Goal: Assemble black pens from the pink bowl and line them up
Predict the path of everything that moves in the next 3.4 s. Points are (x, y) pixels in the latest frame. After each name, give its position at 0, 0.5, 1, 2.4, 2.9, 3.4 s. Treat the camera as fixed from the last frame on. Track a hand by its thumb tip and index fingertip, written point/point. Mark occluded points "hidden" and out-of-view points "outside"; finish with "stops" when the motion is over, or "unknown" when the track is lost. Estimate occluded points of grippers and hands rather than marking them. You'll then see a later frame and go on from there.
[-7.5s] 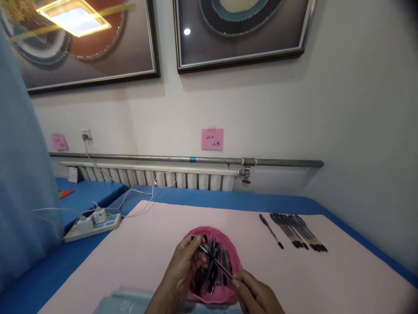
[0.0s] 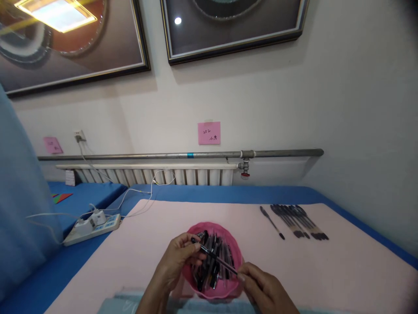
black pen with clear barrel: (222, 262) (234, 243) (265, 230) (270, 219) stops
black pen cap: (197, 243) (215, 220) (254, 217) (260, 208) (261, 208) (266, 208)
left hand: (201, 243)/(199, 241) (193, 229)/(194, 227) (196, 237)/(195, 233) (194, 239)/(190, 235) unknown
right hand: (238, 271)/(242, 287) (249, 253)/(248, 267) (279, 242)/(280, 249) (278, 235)/(282, 237) (276, 235)/(277, 235) (281, 237)/(275, 236)

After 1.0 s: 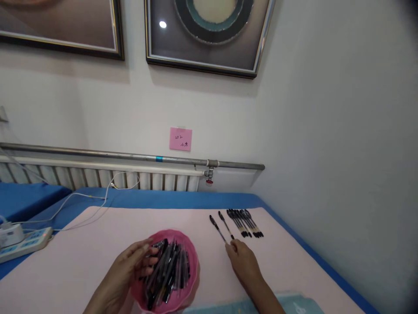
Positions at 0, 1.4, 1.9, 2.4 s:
black pen with clear barrel: (219, 231) (225, 221) stops
black pen cap: (212, 220) (218, 212) (219, 211) (223, 211)
right hand: (229, 241)/(229, 248) (230, 235)/(232, 236) (228, 235)/(229, 235) (231, 236)/(227, 236)

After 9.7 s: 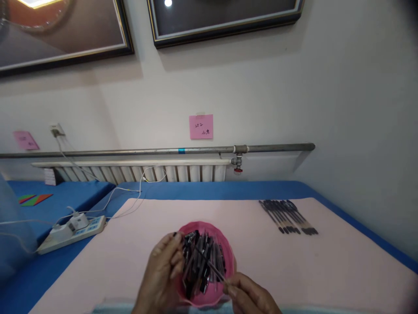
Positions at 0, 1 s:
left hand: (185, 235)/(183, 240) (185, 244)/(179, 254)

